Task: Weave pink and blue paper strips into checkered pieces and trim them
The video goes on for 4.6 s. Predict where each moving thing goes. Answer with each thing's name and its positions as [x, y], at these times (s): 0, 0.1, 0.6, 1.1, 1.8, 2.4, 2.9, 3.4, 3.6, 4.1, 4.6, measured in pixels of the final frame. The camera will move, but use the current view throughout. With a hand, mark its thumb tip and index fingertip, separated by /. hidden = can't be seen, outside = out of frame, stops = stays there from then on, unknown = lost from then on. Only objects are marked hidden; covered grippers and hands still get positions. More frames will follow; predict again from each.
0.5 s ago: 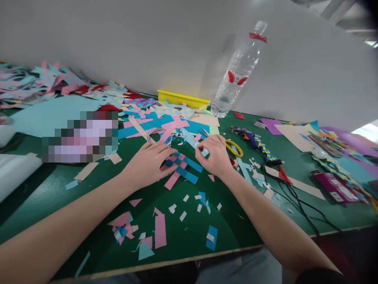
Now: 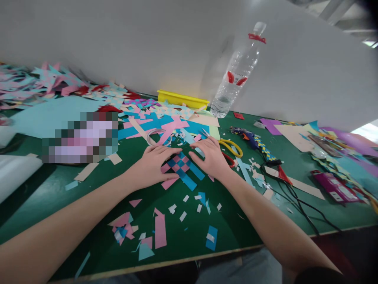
pink and blue woven paper piece: [180, 166] [180, 166] [182, 164] [171, 140] [167, 145] [166, 146] [169, 151] [170, 153] [171, 154] [172, 155] [172, 157]
left hand: [179, 175]/[182, 152] [180, 176]/[183, 152] [179, 164]/[179, 150] [168, 144]/[166, 141] [171, 149]/[169, 151] [172, 151]/[170, 150] [174, 159]/[169, 161] [177, 160]/[171, 162] [177, 161]/[171, 163] [176, 165]/[172, 165] [177, 165]/[174, 165]
right hand: [191, 154]/[190, 149] [188, 157]/[187, 152] [186, 158]/[189, 157] [189, 147]/[185, 153] [188, 150]/[186, 157] [188, 151]/[186, 158] [183, 158]/[180, 157] [183, 161]/[177, 161] [183, 161]/[178, 162] [183, 164]/[178, 165] [183, 167]/[178, 166]

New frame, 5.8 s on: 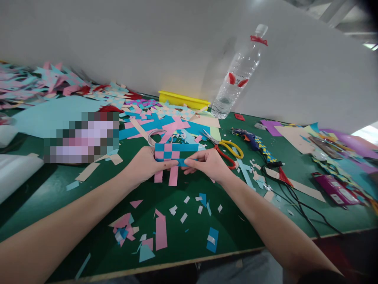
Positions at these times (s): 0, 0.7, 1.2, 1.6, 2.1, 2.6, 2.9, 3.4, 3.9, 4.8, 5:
pink and blue woven paper piece: [172, 156] [173, 156] [175, 163] [179, 155] [184, 147] [182, 138] [181, 141] [181, 143] [181, 141] [171, 166] [171, 167]
left hand: [177, 163]/[170, 165] [177, 158]/[173, 161] [177, 158]/[168, 167] [175, 154]/[174, 156] [171, 146]/[171, 149] [164, 140]/[166, 135] [163, 139]/[170, 145] [171, 145]/[172, 150] [171, 146]/[167, 132] [165, 151]/[167, 149] [158, 146]/[161, 144]
right hand: [186, 163]/[183, 163] [189, 155]/[187, 155] [186, 160]/[183, 161] [190, 153]/[189, 157] [197, 145]/[193, 148] [200, 143]/[197, 144] [197, 155]/[191, 151] [190, 165]/[182, 159] [198, 146]/[196, 143] [184, 177]/[180, 170] [184, 178]/[180, 174]

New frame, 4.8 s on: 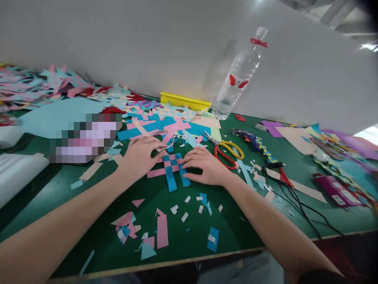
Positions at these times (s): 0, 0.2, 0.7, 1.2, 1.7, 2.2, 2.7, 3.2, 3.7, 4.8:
thin roll of tape: [162, 141] [162, 140] [161, 140] [161, 141] [161, 140] [162, 143] [171, 145] [173, 145] [172, 145] [172, 152]
left hand: [166, 151]/[168, 149] [159, 146]/[162, 144] [166, 151]/[166, 151] [159, 146]/[159, 146] [158, 146]/[159, 146] [170, 151]/[169, 152] [176, 160]/[176, 159] [179, 163]/[181, 160] [177, 162]/[180, 159] [179, 164]/[179, 165]
right hand: [185, 176]/[181, 170] [185, 178]/[181, 174] [187, 188]/[180, 169] [184, 178]/[180, 171] [186, 166]/[183, 165] [178, 176]/[172, 156] [183, 168]/[179, 155] [188, 166]/[187, 162] [185, 165]/[181, 163] [183, 164]/[186, 167]

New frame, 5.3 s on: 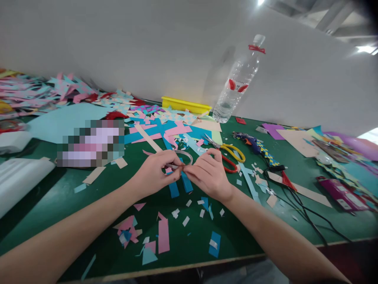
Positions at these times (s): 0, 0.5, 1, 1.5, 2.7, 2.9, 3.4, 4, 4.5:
thin roll of tape: [178, 160] [153, 143] stops
left hand: [181, 168]/[180, 172] [159, 147]/[159, 144] [183, 165]/[182, 164] [181, 166]/[179, 171] [182, 168]/[188, 162] [181, 173]/[187, 168] [178, 173]/[183, 172] [179, 174]/[184, 171] [178, 172]/[183, 174]
right hand: [187, 171]/[186, 172] [188, 165]/[185, 163] [186, 167]/[184, 163] [192, 158]/[190, 147] [197, 157]/[194, 157] [199, 152]/[198, 150] [196, 155]/[190, 158] [198, 151]/[188, 161] [194, 173]/[192, 191]

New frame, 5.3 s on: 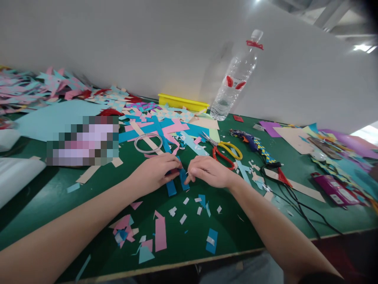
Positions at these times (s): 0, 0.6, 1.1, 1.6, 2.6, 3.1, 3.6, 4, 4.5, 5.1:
left hand: [178, 172]/[181, 171] [176, 165]/[176, 168] [175, 165]/[177, 168] [175, 166]/[178, 167] [176, 166]/[177, 168] [177, 173]/[178, 166] [185, 183]/[185, 160] stops
right hand: [190, 170]/[190, 185] [186, 176]/[183, 176] [182, 174]/[184, 175] [181, 174]/[183, 175] [184, 172]/[181, 174] stops

